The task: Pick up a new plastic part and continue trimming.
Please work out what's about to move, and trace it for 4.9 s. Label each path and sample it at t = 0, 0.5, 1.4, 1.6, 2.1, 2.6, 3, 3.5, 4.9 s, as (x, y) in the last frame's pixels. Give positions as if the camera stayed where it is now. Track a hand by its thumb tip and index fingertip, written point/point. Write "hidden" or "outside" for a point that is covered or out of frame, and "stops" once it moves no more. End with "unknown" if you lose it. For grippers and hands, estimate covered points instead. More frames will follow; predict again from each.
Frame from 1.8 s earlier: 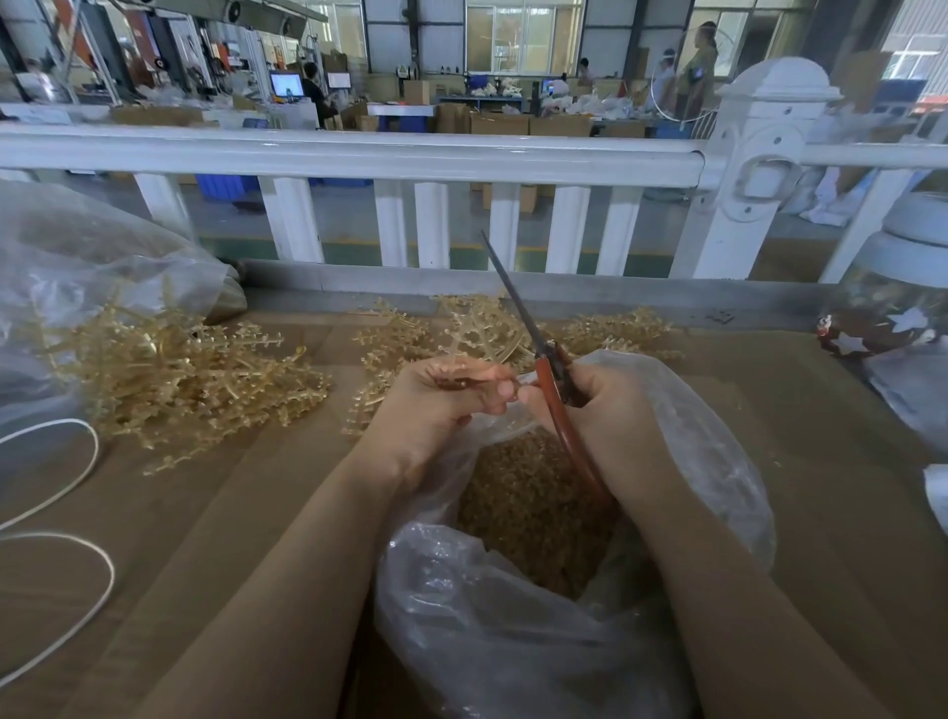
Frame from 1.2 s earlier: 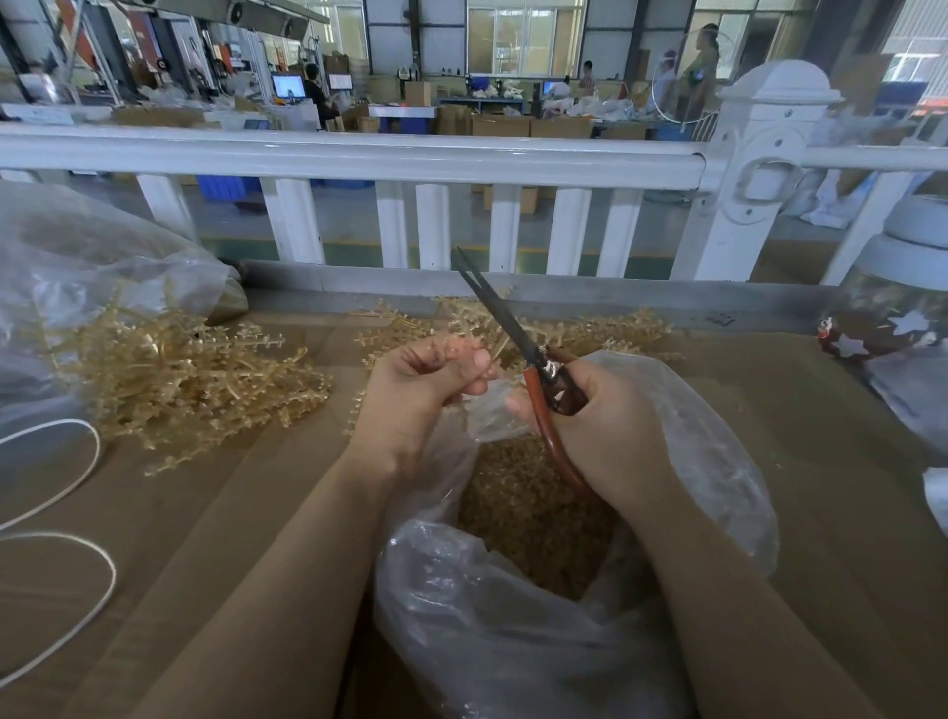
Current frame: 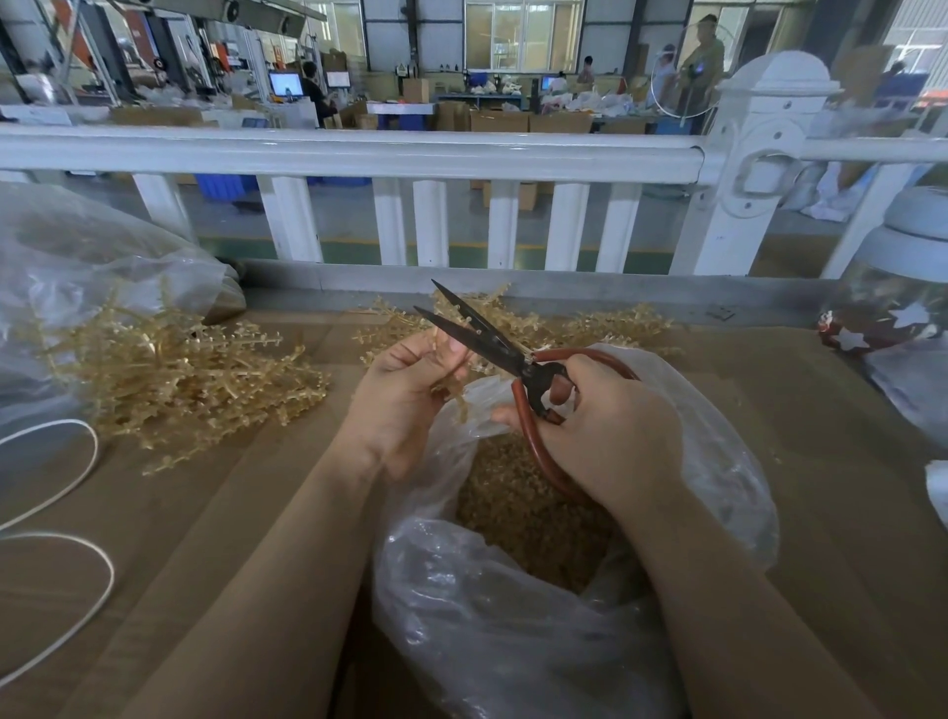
gold plastic sprig: (468, 350) (469, 349) (472, 353) (473, 353) (473, 355) (474, 356) (471, 354) (473, 358) (440, 317)
left hand: (469, 344)/(474, 352) (469, 342)/(477, 350) (475, 351)/(475, 339) (469, 349)/(475, 339) (479, 356)/(481, 344) (475, 354)/(481, 336) (473, 356)/(483, 332) (476, 359)/(480, 351) (457, 347)/(462, 339)
right hand: (494, 402)/(547, 397) (496, 401)/(542, 395) (500, 403)/(539, 394) (500, 403)/(537, 389) (504, 398)/(544, 398) (494, 408)/(533, 395) (496, 412)/(526, 401) (502, 394)/(528, 406) (494, 406)/(535, 388)

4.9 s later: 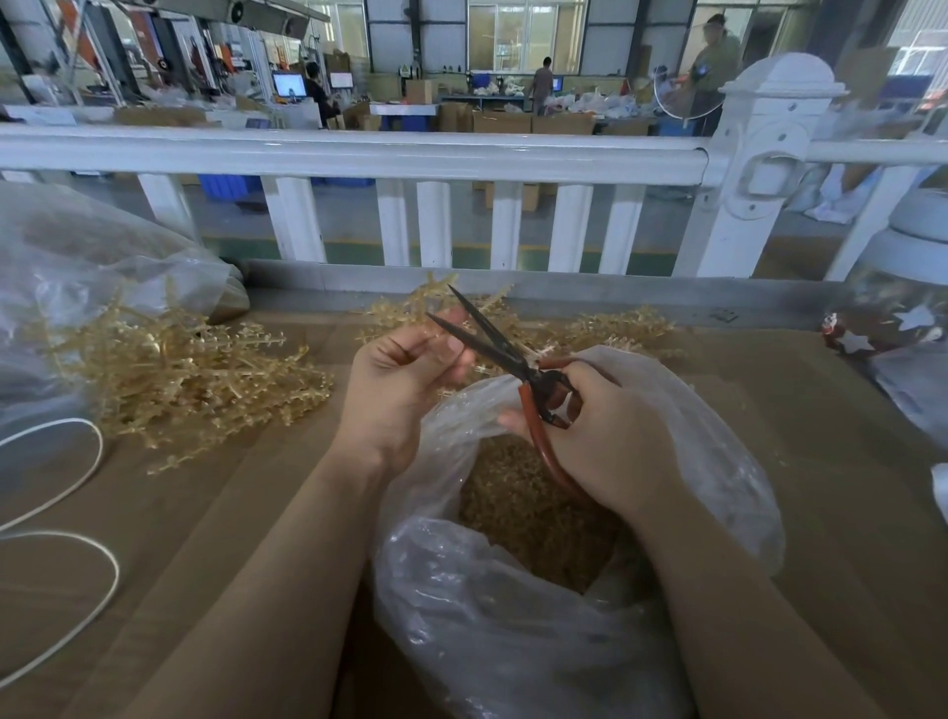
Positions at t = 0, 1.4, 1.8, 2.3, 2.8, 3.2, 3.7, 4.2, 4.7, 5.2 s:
red-handled scissors: (533, 377) (535, 374) (535, 376) (535, 372) (535, 373) (532, 375) (547, 352) (544, 356) (536, 372) (533, 375)
gold plastic sprig: (443, 319) (442, 310) (455, 320) (468, 320) (467, 321) (470, 319) (520, 374) (521, 356) (481, 328) (479, 328)
left hand: (460, 349)/(465, 340) (466, 341)/(465, 339) (466, 355)/(476, 353) (468, 355)/(477, 354) (466, 354)/(472, 355) (459, 348)/(464, 355) (516, 385)/(524, 379) (508, 362)/(505, 376) (469, 348)/(475, 358) (465, 348)/(474, 360)
right hand: (497, 407)/(537, 389) (503, 408)/(549, 402) (501, 410)/(561, 413) (505, 403)/(574, 416) (503, 405)/(566, 418) (503, 404)/(545, 407) (512, 383)/(517, 391) (520, 382)/(526, 396) (494, 410)/(546, 387) (500, 404)/(551, 401)

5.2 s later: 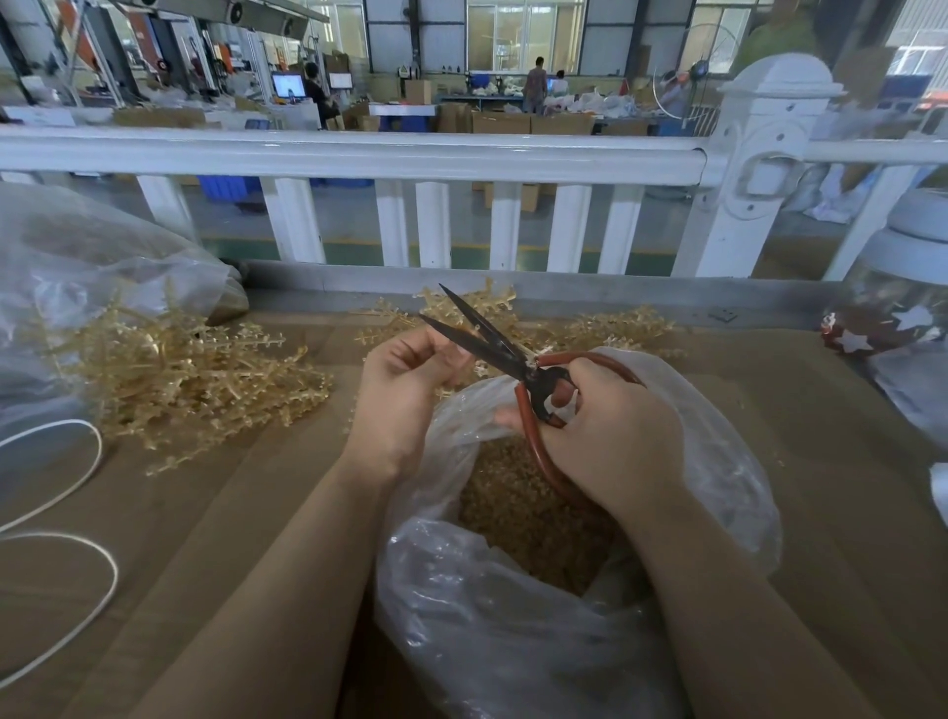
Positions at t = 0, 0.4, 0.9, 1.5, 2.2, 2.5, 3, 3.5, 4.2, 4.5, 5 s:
gold plastic sprig: (478, 328) (473, 329) (472, 328) (475, 323) (511, 363) (512, 324) (487, 342) stops
left hand: (464, 348)/(473, 360) (463, 345)/(468, 362) (468, 346)/(470, 357) (466, 344)/(465, 364) (507, 369)/(507, 374) (486, 355)/(496, 355) (472, 359)/(488, 346) (480, 361)/(490, 362) (477, 356)/(485, 356) (479, 359)/(482, 359) (480, 366)/(482, 359)
right hand: (499, 404)/(550, 400) (496, 409)/(541, 402) (494, 408)/(529, 390) (499, 402)/(541, 406) (525, 387)/(529, 395) (507, 390)/(542, 395) (496, 407)/(548, 397) (498, 404)/(553, 413) (496, 407)/(547, 411) (496, 406)/(543, 399) (498, 406)/(544, 409)

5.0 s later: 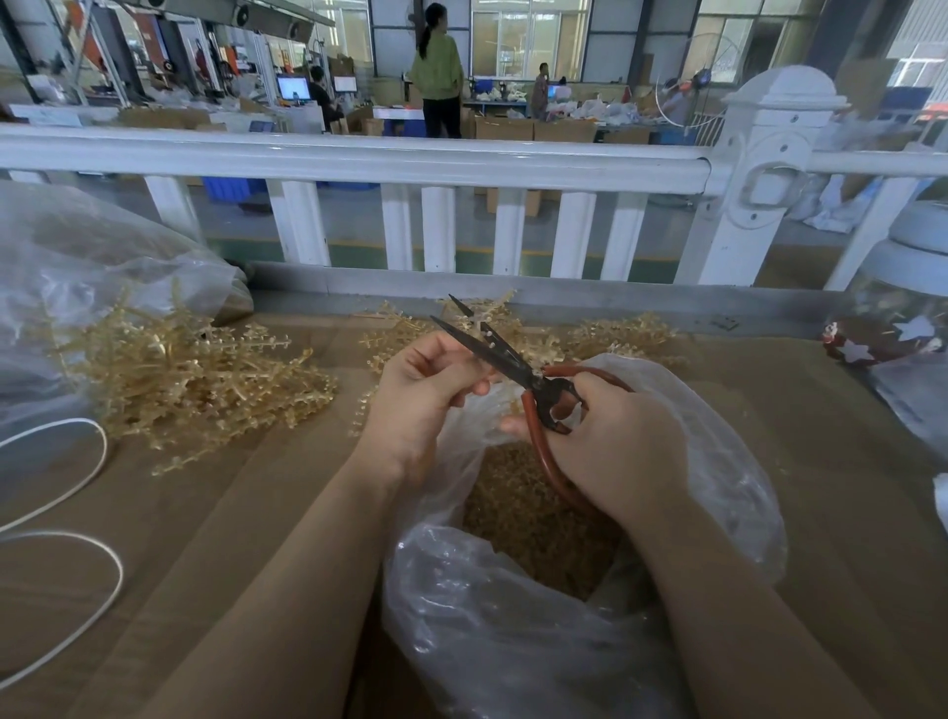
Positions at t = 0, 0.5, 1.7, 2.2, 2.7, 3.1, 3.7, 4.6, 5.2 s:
red-handled scissors: (536, 385) (535, 391) (537, 389) (537, 385) (537, 384) (536, 385) (533, 386) (547, 368) (591, 342)
gold plastic sprig: (496, 348) (495, 351) (494, 349) (496, 346) (497, 344) (496, 342) (501, 346) (510, 359) (520, 367)
left hand: (486, 371)/(489, 364) (484, 377)/(485, 375) (484, 365)/(491, 361) (481, 365)/(491, 362) (488, 370)/(497, 362) (488, 367)/(496, 360) (490, 373)/(501, 362) (484, 366)/(489, 367) (523, 394)/(529, 406)
right hand: (504, 412)/(548, 414) (500, 422)/(528, 395) (503, 420)/(532, 401) (506, 418)/(542, 408) (505, 417)/(540, 402) (504, 413)/(531, 393) (498, 417)/(525, 392) (513, 391)/(533, 408) (552, 371)/(548, 396)

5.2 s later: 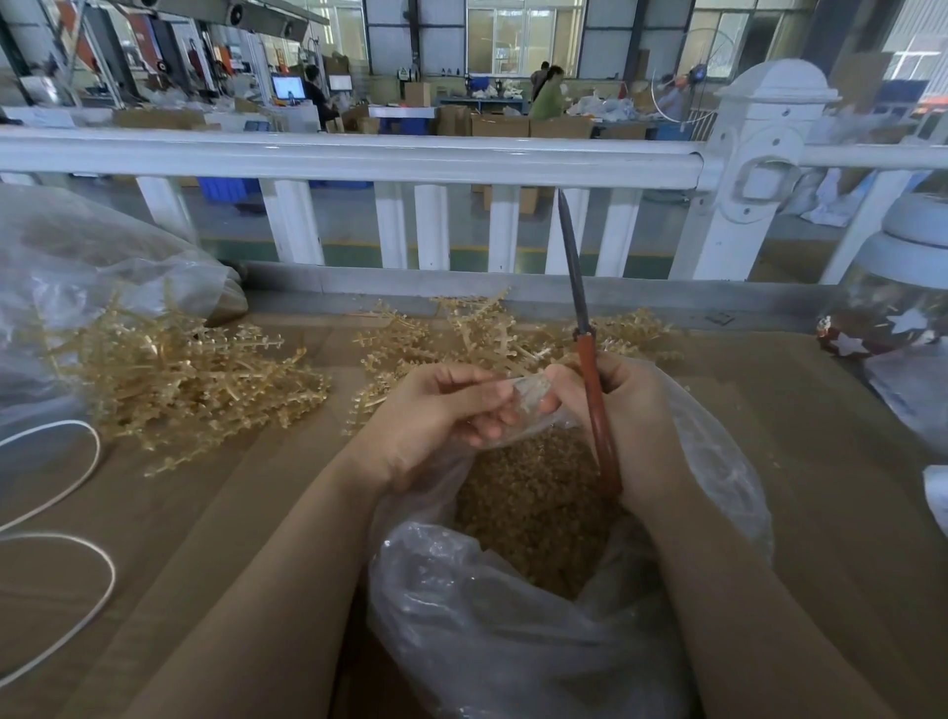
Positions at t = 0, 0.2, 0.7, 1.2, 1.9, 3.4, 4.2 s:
red-handled scissors: (585, 338) (580, 337) (554, 353) (534, 375) stops
gold plastic sprig: (514, 363) (506, 364) (463, 317) (443, 313) (444, 316) (469, 320) (483, 332)
left hand: (517, 391)/(523, 403) (522, 417)/(532, 411) (474, 341)/(484, 338) (455, 334)/(467, 321) (460, 338)/(475, 320) (479, 347)/(489, 338) (491, 357)/(498, 350)
right hand: (547, 367)/(542, 392) (540, 362)/(538, 393) (516, 380)/(539, 399) (502, 404)/(540, 391) (497, 407)/(552, 411) (501, 402)/(550, 411) (505, 395)/(563, 416)

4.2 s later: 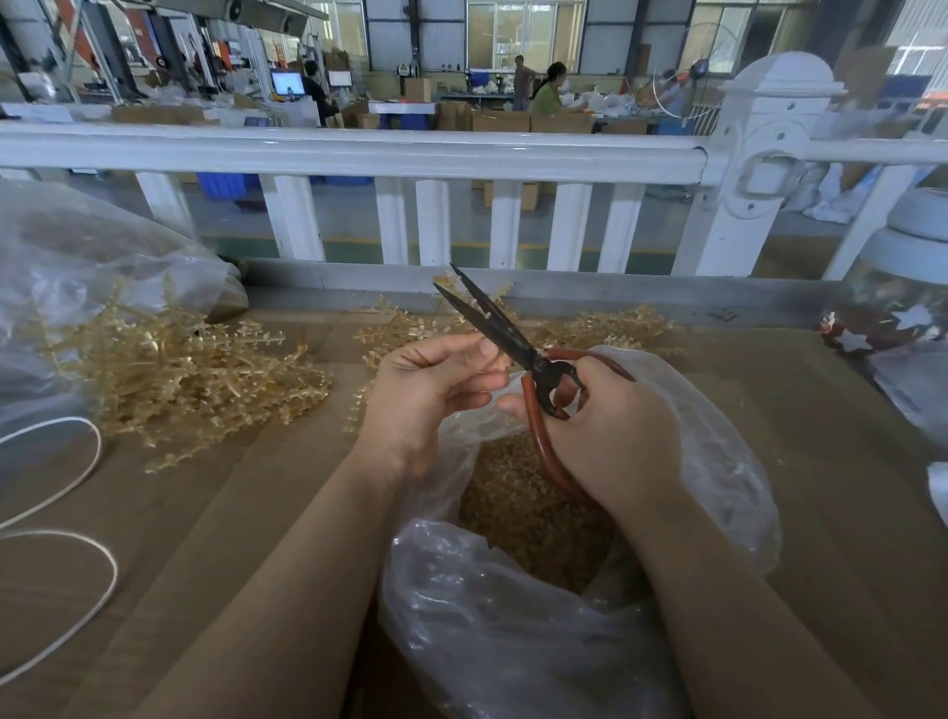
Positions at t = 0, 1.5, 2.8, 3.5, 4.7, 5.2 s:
red-handled scissors: (538, 366) (534, 373) (538, 371) (535, 371) (536, 369) (584, 336)
gold plastic sprig: (484, 328) (471, 367) (475, 378) (479, 385) (488, 393) (504, 382)
left hand: (493, 353)/(500, 346) (473, 342)/(480, 338) (479, 341)/(491, 348) (480, 352)/(496, 363) (495, 357)/(505, 374) (474, 331)/(467, 332)
right hand: (507, 391)/(565, 412) (508, 400)/(543, 401) (506, 403)/(552, 403) (499, 403)/(540, 394) (504, 401)/(526, 407) (539, 369)/(541, 384)

